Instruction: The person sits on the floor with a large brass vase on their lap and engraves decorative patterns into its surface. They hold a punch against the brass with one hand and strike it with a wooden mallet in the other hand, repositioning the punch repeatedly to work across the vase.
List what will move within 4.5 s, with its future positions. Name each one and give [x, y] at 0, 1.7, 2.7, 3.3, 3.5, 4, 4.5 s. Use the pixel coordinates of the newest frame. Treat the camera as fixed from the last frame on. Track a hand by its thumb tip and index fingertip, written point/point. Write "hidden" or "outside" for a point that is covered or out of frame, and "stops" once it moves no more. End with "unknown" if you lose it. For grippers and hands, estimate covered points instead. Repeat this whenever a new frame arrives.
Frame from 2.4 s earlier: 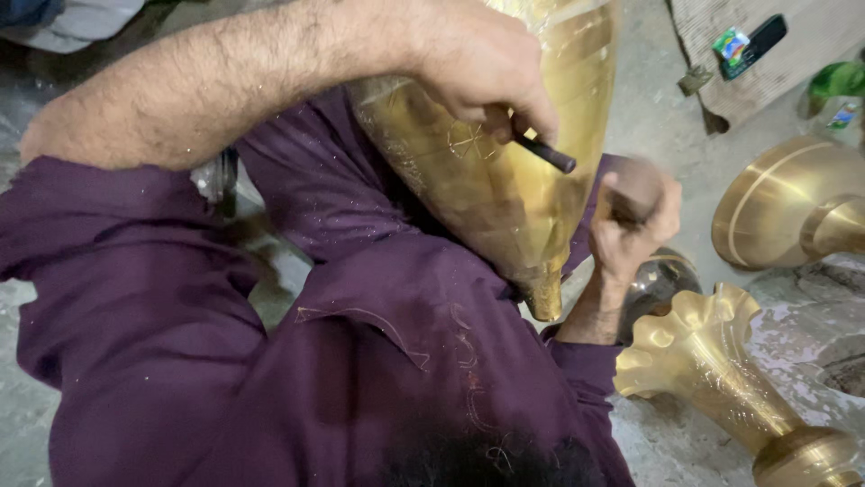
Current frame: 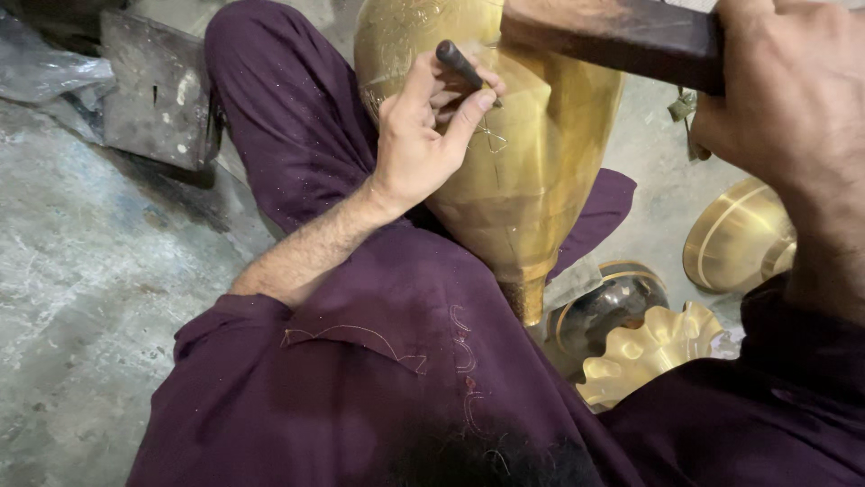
dark metal punch: [466, 70] [497, 84] [533, 216] [543, 187] [546, 174] [542, 158] [534, 181]
wooden stick mallet: [649, 41] [710, 171] [592, 256] [608, 250] [657, 244] [614, 199] [636, 245]
left hand: [526, 46]/outside [525, 102]/[548, 66] [501, 207]/[542, 237] [521, 201]/[564, 210] [530, 195]/[576, 196] [531, 178]/[579, 168] [512, 176]/[554, 194]
right hand: [677, 102]/[700, 2] [569, 129]/[619, 48] [616, 146]/[649, 161] [613, 218]/[654, 225] [608, 215]/[644, 211] [603, 203]/[643, 191] [602, 204]/[645, 206]

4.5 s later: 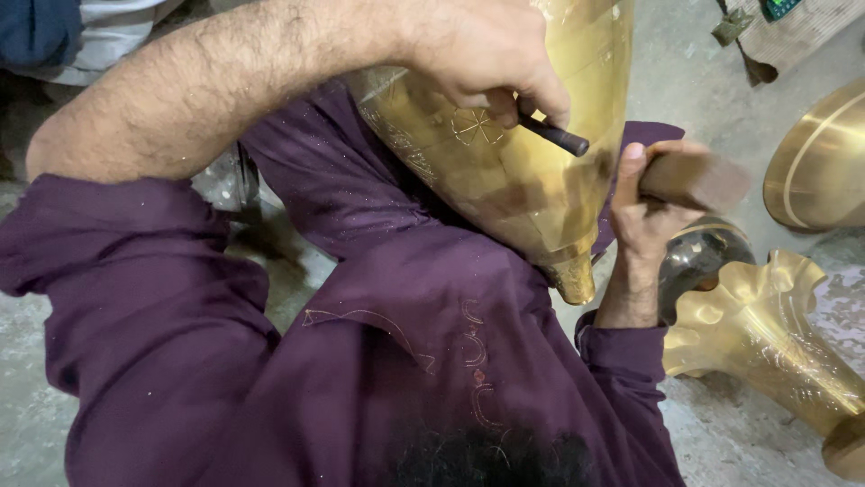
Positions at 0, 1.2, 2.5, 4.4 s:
dark metal punch: [547, 131] [570, 102] outside outside
wooden stick mallet: [687, 180] [716, 146] outside hidden
left hand: [521, 131]/[575, 141] [541, 127]/[598, 114] outside unknown
right hand: [634, 139]/[691, 129] outside outside unknown

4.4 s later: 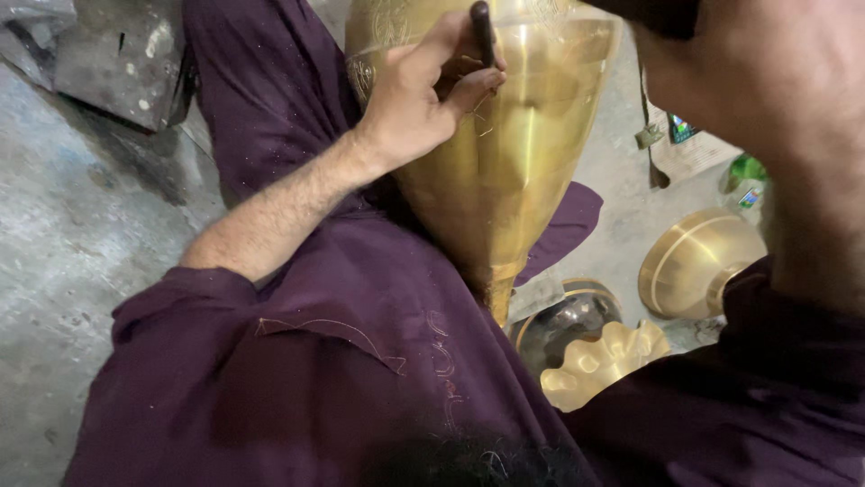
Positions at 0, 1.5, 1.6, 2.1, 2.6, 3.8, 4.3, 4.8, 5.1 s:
dark metal punch: [484, 38] [493, 51] [501, 65] [569, 25] [637, 35] hidden hidden [468, 109] [474, 104]
wooden stick mallet: [662, 14] outside [663, 18] outside [773, 82] [584, 84] [603, 63] [621, 42] [542, 92]
left hand: [527, 57]/[521, 11] [528, 73]/[527, 25] [532, 76]/[535, 23] [603, 67]/outside [626, 81]/[730, 21] [537, 64]/[527, 25] [532, 86]/[525, 58] [534, 91]/[522, 59] [491, 113]/[484, 95]
right hand: [636, 18]/[659, 10] [674, 24]/outside [678, 31]/outside [710, 44]/[762, 7] [700, 90]/[743, 71] [678, 72]/[681, 72] unknown

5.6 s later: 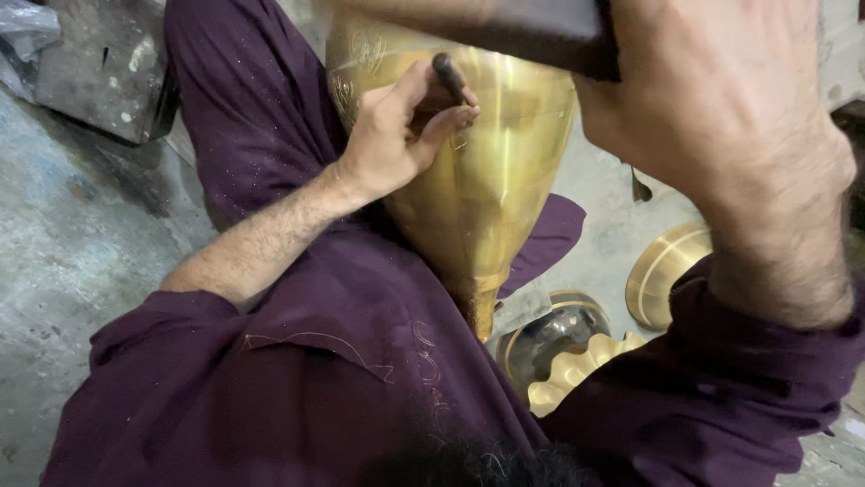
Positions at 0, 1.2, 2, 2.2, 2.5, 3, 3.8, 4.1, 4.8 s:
dark metal punch: [451, 81] [532, 52] [545, 89] [551, 107] [566, 127] [577, 152] [510, 114] [504, 142] [512, 150]
wooden stick mallet: [568, 30] [678, 31] [654, 95] [643, 120] [680, 173] [636, 195] [690, 176] [599, 145] [598, 158]
left hand: [502, 93]/[501, 61] [541, 92]/[574, 25] [534, 124]/[587, 77] [538, 133]/[597, 95] [543, 153]/[598, 133] [547, 145]/[598, 144] [520, 142]/[535, 87] [508, 160]/[518, 121] [509, 163]/[526, 136]
right hand: [636, 48]/[628, 9] [657, 66]/[693, 9] [632, 123]/[661, 100] [626, 135]/[660, 122] [625, 143]/[656, 147] [604, 162]/[641, 164] [634, 210]/[690, 172] [629, 206]/[657, 161] [633, 203]/[665, 171]

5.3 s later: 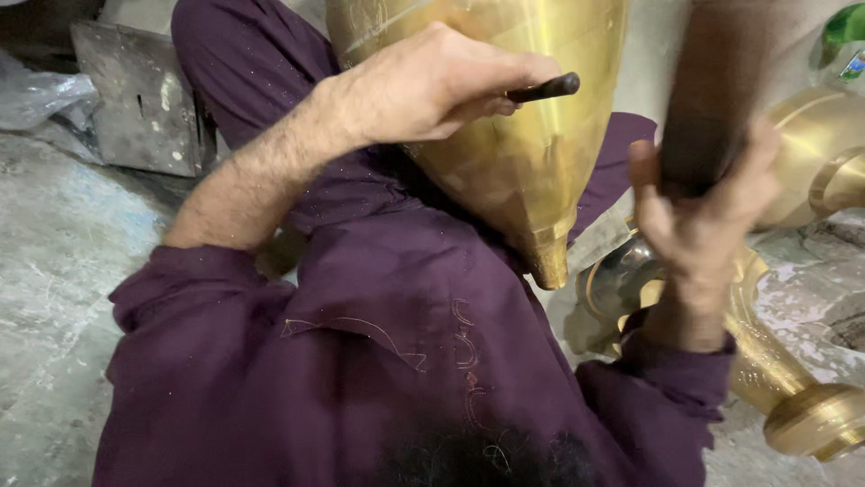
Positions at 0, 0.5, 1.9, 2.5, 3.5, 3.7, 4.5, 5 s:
dark metal punch: [539, 91] [552, 127] [548, 140] [551, 107] hidden hidden [546, 46] [573, 87]
wooden stick mallet: [710, 108] [628, 172] [636, 214] [635, 181] [604, 76] [564, 80] [666, 155] [706, 154]
left hand: [511, 106]/[561, 73] [508, 128]/[564, 127] [512, 136]/[560, 140] [506, 117]/[569, 107] [506, 99]/[503, 66] [502, 96]/[482, 59] [533, 77]/[587, 14] [539, 108]/[605, 97]
right hand: [627, 135]/[698, 88] [586, 62]/[710, 18] [585, 110]/[699, 87] [549, 78]/[665, 18] [691, 109]/[704, 68] [680, 88]/[685, 56] [596, 139]/[655, 114] [645, 153]/[715, 130]

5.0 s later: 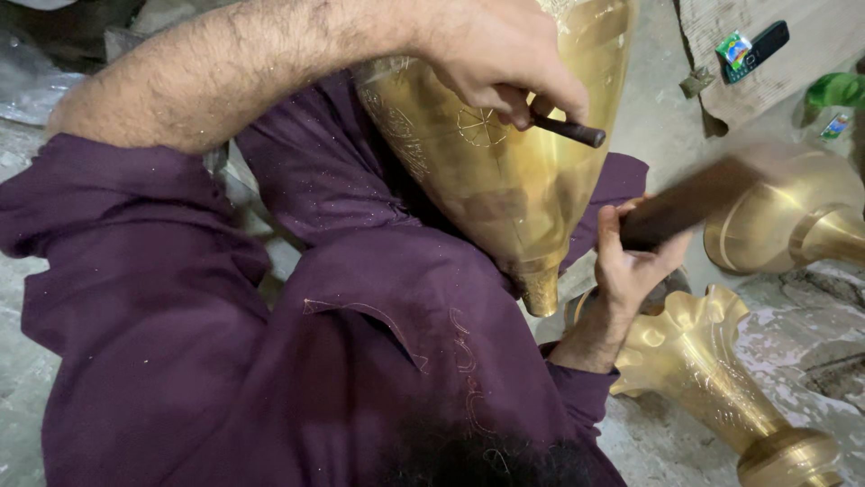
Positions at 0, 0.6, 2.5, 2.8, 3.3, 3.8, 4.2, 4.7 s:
dark metal punch: [562, 129] [553, 95] [437, 62] [473, 52] [504, 50] [552, 135] [561, 137] [548, 170]
wooden stick mallet: [683, 203] [649, 149] [589, 17] [641, 19] [640, 85] [625, 173] [699, 220] [608, 199]
left hand: [529, 145]/[591, 140] [533, 119]/[593, 94] [498, 62]/[481, 0] [518, 67]/[521, 14] [531, 79]/[554, 5] [528, 152]/[586, 146] [534, 153]/[593, 152] [515, 176]/[568, 184]
right hand: [626, 196]/[692, 182] [597, 93]/[709, 41] [636, 19]/outside [683, 52]/outside [579, 72]/[638, 15] [571, 153]/[626, 112] [633, 197]/[672, 198] [610, 222]/[642, 193]

